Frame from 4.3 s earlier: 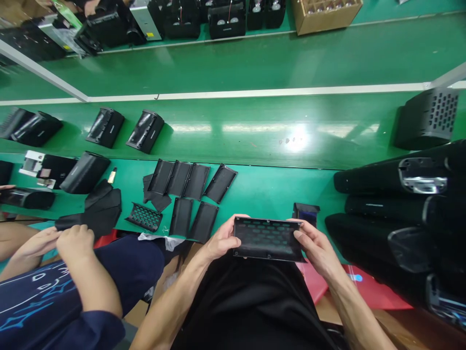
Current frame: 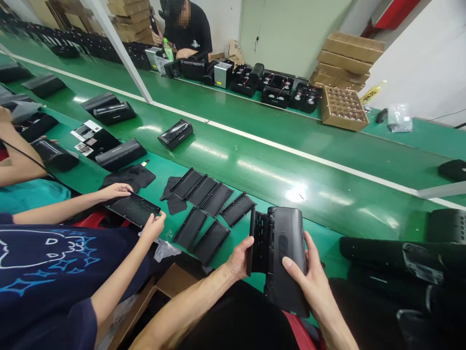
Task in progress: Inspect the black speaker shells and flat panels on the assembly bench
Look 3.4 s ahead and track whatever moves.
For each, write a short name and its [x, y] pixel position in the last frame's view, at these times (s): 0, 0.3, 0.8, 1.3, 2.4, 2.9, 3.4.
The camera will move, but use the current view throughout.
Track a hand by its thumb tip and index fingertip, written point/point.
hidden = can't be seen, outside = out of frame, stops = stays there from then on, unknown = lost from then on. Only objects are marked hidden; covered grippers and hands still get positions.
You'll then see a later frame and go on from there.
black perforated grille panel: [260, 243] [257, 246] [259, 248] hidden [272, 292] [268, 289] [272, 283]
black speaker shell: [287, 258] [282, 255] [278, 253] [282, 251] [281, 278] [273, 277] [270, 288]
left hand: [256, 237]/[268, 240] [262, 243]/[273, 235] [267, 247]/[275, 235] unknown
right hand: [285, 252]/[304, 232] [276, 254]/[301, 228] [274, 251]/[298, 226] [281, 249]/[296, 228] [301, 304]/[309, 277] [298, 287]/[293, 278] [297, 279]/[289, 279]

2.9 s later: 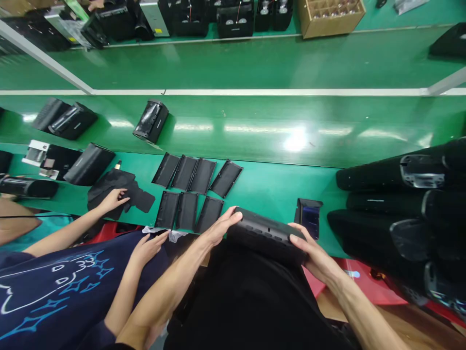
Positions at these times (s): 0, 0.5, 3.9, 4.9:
black perforated grille panel: [265, 243] [268, 237] [271, 233] [326, 248]
black speaker shell: [268, 231] [266, 242] [270, 237] [321, 232]
right hand: [290, 234]/[288, 226] [290, 226]/[285, 228] [287, 223]/[287, 228] [297, 229]/[298, 214]

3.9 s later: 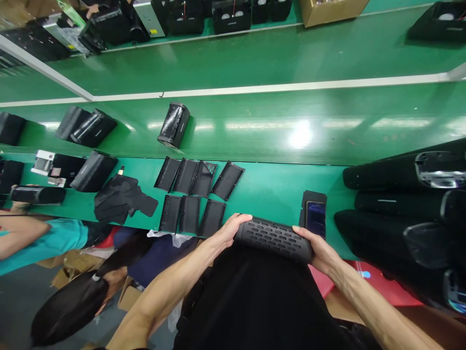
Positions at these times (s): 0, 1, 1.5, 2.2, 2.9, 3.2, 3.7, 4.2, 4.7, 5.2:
black perforated grille panel: [274, 239] [417, 298] [259, 216] [293, 112] [321, 113] stops
black speaker shell: [272, 244] [348, 249] [255, 219] [290, 121] [311, 117] stops
black perforated grille panel: [227, 181] [227, 181] [227, 181] [227, 181] [240, 175] [258, 184] [272, 223] [277, 238] [279, 235] [283, 235]
black speaker shell: [174, 125] [174, 125] [174, 125] [179, 118] [198, 123] stops
left hand: [251, 217]/[246, 221] [339, 249]/[349, 214] [247, 214]/[240, 189] [189, 143]/[177, 137] [230, 160]/[234, 163] [234, 187]/[234, 191] [245, 212]/[242, 222] [249, 225]/[243, 236] [254, 228]/[249, 236] [254, 231]/[251, 236]
right hand: [290, 227]/[291, 232] [301, 234]/[302, 218] unknown

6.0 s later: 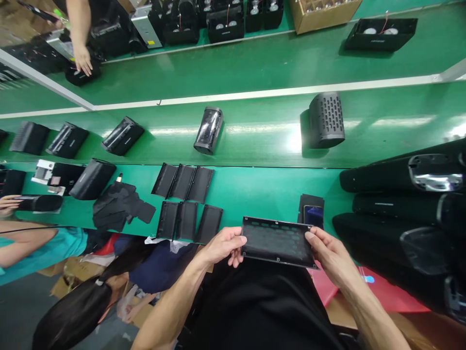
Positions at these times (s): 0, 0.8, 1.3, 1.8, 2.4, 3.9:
black perforated grille panel: [278, 242] [278, 242] [277, 241] [276, 237] [273, 234] [270, 229]
left hand: [249, 239]/[247, 244] [251, 247]/[249, 246] [250, 247]/[252, 244] [247, 242]/[247, 241] [247, 235]/[245, 237] [245, 226]/[243, 234]
right hand: [304, 231]/[306, 241] [306, 231]/[309, 238] [304, 231]/[308, 238] [305, 225]/[306, 240] [304, 223]/[303, 236] [299, 223]/[300, 229]

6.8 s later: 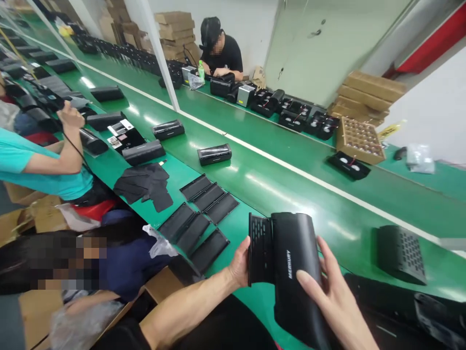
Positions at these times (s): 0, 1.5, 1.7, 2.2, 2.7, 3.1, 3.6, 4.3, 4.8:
black perforated grille panel: [261, 250] [259, 248] [256, 239] [268, 298] [259, 316] [258, 325] [259, 301] [261, 294] [260, 294]
black speaker shell: [297, 275] [273, 246] [274, 243] [281, 284] [270, 299] [271, 305] [268, 288] [260, 298] [260, 298]
left hand: [249, 236]/[277, 246] [259, 235]/[280, 237] [259, 233]/[269, 230] [249, 258]/[258, 231] [241, 282]/[248, 251] [238, 290]/[247, 255] [248, 267]/[244, 254] [255, 255]/[245, 264] [255, 252]/[243, 268]
right hand: [303, 272]/[319, 241] [278, 259]/[301, 229] [270, 272]/[310, 255] [300, 320]/[306, 294] [291, 345]/[293, 311] outside/[294, 310] [287, 304]/[284, 294] [284, 292]/[278, 296] [279, 293]/[276, 299]

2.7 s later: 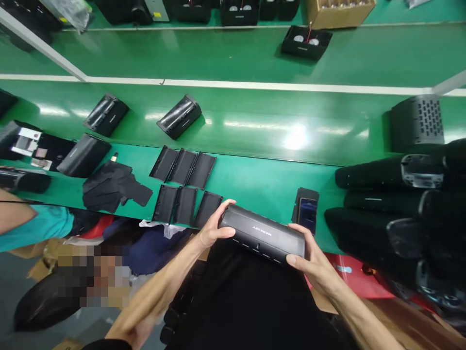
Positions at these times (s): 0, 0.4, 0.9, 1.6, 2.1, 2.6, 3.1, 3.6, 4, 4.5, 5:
black perforated grille panel: [258, 248] [258, 256] [259, 234] [260, 227] [261, 226] [262, 225] [262, 222] [264, 216] [279, 211] [253, 214] [248, 212]
black speaker shell: [262, 233] [263, 239] [261, 223] [259, 232] [260, 231] [261, 230] [261, 229] [262, 222] [279, 217] [267, 213] [270, 213]
left hand: [233, 233]/[234, 202] [231, 242]/[233, 207] [238, 216]/[234, 205] [244, 201]/[241, 211] [243, 198]/[241, 214] [244, 197]/[241, 212] [243, 196]/[237, 214] unknown
right hand: [289, 256]/[289, 227] [290, 259]/[289, 227] [282, 226]/[281, 216] [278, 217]/[277, 220] [277, 217]/[276, 222] [277, 217]/[272, 221] [277, 214]/[273, 223] [286, 212]/[283, 204] [290, 197]/[288, 189] [272, 216]/[277, 195] [272, 212]/[279, 194]

